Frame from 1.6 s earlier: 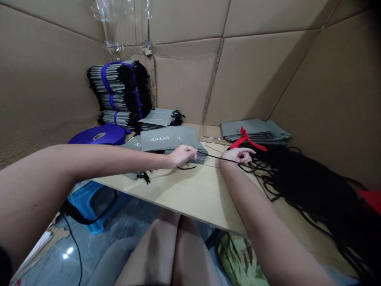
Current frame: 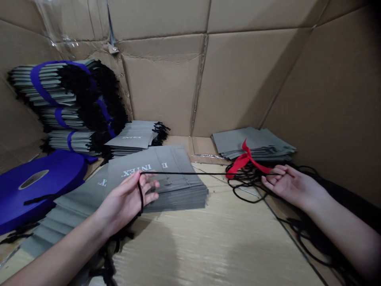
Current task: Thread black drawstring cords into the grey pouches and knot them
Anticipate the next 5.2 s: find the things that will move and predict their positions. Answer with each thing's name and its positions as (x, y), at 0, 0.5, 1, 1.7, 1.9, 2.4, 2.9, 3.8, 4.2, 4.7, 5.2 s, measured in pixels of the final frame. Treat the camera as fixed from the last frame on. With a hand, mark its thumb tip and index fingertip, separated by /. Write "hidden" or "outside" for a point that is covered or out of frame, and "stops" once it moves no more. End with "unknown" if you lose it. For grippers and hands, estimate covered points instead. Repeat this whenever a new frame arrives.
black drawstring cord: (199, 173) (195, 181) (189, 200) (185, 205) (175, 211) (184, 220) (177, 219) (174, 218) (237, 219) (230, 222) (187, 222)
thin metal threading needle: (211, 175) (211, 175) (211, 175) (209, 167) (208, 165) (205, 158) (209, 197) (227, 198) (204, 210) (184, 233) (231, 182)
left hand: (143, 172)/(140, 185) (110, 156)/(104, 167) (136, 168)/(139, 157) (140, 170)/(143, 172) (140, 168)/(143, 174) (151, 180)/(152, 190) (161, 190)/(163, 193) (161, 187)/(160, 190) (159, 185)/(156, 193) (164, 197)/(159, 209) (168, 197)/(169, 179)
right hand: (283, 163)/(291, 173) (278, 171)/(282, 174) (259, 167)/(258, 175) (207, 167)/(205, 162) (196, 164)/(195, 164) (206, 161)/(207, 162) (173, 187)/(162, 182) (170, 195)/(174, 200) (155, 229)/(151, 215) (153, 238)/(143, 237) (204, 185)/(199, 188)

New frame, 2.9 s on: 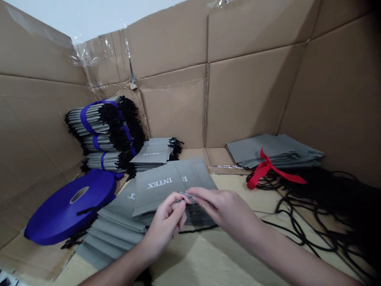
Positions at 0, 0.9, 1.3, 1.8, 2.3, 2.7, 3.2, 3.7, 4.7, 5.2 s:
grey INTEX pouch: (160, 187) (160, 187) (160, 187) (160, 187) (160, 187) (160, 187) (160, 182) (160, 183) (173, 184) (183, 189)
black drawstring cord: (205, 228) (202, 228) (263, 226) (257, 228) (214, 234) (212, 232) (211, 233) (210, 233) (211, 233) (210, 238)
thin metal threading needle: (232, 207) (251, 208) (230, 218) (215, 240) (254, 193) (244, 205) (232, 195) (230, 198) (248, 201) (255, 214)
left hand: (187, 200)/(189, 205) (186, 198)/(185, 201) (184, 196)/(182, 204) (191, 206)/(187, 219) (192, 209)/(191, 192) (186, 198)/(188, 192) (185, 198)/(189, 194) (184, 196)/(190, 196) (191, 202)/(197, 200) (196, 211)/(203, 207)
right hand: (197, 198)/(187, 194) (195, 205)/(199, 211) (187, 235)/(182, 224) (187, 242)/(178, 242) (226, 196)/(221, 199) (223, 200)/(214, 201) (224, 203)/(215, 208) (221, 204)/(216, 209) (224, 204)/(216, 203) (225, 212)/(212, 207)

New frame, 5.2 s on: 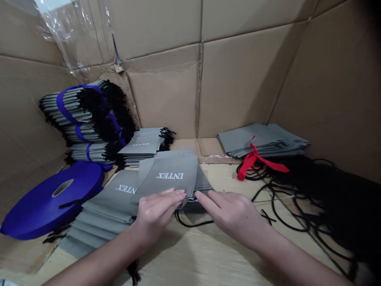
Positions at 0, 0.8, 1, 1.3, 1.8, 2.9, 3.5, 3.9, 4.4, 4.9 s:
grey INTEX pouch: (168, 180) (161, 179) (167, 180) (157, 175) (160, 178) (157, 185) (152, 185) (155, 182) (160, 187) (161, 186)
black drawstring cord: (193, 226) (194, 241) (197, 242) (202, 246) (205, 225) (206, 236) (208, 239) (208, 234) (211, 241) (210, 236)
thin metal threading needle: (238, 202) (237, 202) (244, 208) (204, 189) (200, 190) (201, 199) (198, 197) (196, 195) (197, 201) (198, 193)
left hand: (180, 201)/(187, 197) (175, 196)/(183, 192) (183, 204)/(190, 200) (170, 190)/(179, 188) (172, 194)/(183, 193) (181, 208)/(193, 199) (182, 205)/(193, 197) (181, 203)/(195, 197) (182, 210)/(196, 205) (179, 203)/(196, 197)
right hand: (210, 200)/(197, 196) (208, 199)/(201, 199) (205, 206)/(194, 201) (208, 193)/(212, 195) (207, 191)/(213, 196) (219, 204)/(204, 198) (220, 199)/(204, 194) (208, 202)/(197, 198) (211, 204)/(198, 200) (214, 200)/(197, 195)

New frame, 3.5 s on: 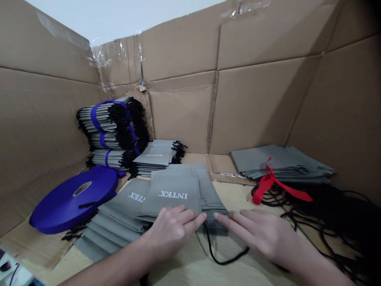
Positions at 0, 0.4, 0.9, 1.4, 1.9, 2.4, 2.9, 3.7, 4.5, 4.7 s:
grey INTEX pouch: (173, 197) (174, 194) (176, 198) (175, 197) (174, 196) (175, 195) (175, 193) (172, 190) (189, 184) (188, 187)
black drawstring cord: (221, 263) (222, 258) (225, 267) (223, 260) (224, 263) (222, 256) (220, 251) (221, 241) (241, 240) (242, 240)
thin metal threading needle: (211, 215) (209, 214) (210, 221) (210, 212) (209, 213) (210, 213) (210, 209) (211, 207) (227, 193) (228, 193)
left hand: (195, 222)/(206, 215) (194, 219)/(209, 215) (195, 227)/(210, 224) (191, 219)/(210, 215) (191, 217)/(207, 215) (189, 219)/(205, 215) (186, 215)/(203, 211) (180, 206)/(197, 200) (162, 174)/(161, 177) (163, 175)/(161, 176)
right hand: (236, 222)/(218, 214) (222, 222)/(209, 217) (225, 225)/(211, 219) (228, 222)/(210, 213) (233, 222)/(216, 214) (232, 222)/(219, 220) (227, 221)/(215, 214) (226, 207)/(223, 210) (233, 196)/(230, 200) (238, 196)/(232, 198)

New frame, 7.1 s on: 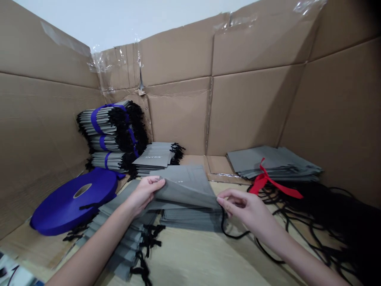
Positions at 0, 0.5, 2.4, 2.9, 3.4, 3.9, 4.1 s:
grey INTEX pouch: (186, 195) (183, 195) (196, 201) (194, 204) (208, 205) (203, 204) (202, 202)
black drawstring cord: (235, 237) (230, 237) (167, 198) (160, 197) (174, 191) (169, 187) (170, 185)
left hand: (167, 181)/(167, 185) (161, 175)/(163, 177) (153, 202)/(152, 201) (149, 200)/(142, 196) (157, 186)/(159, 188) (165, 183)/(164, 187) (164, 181)/(163, 188)

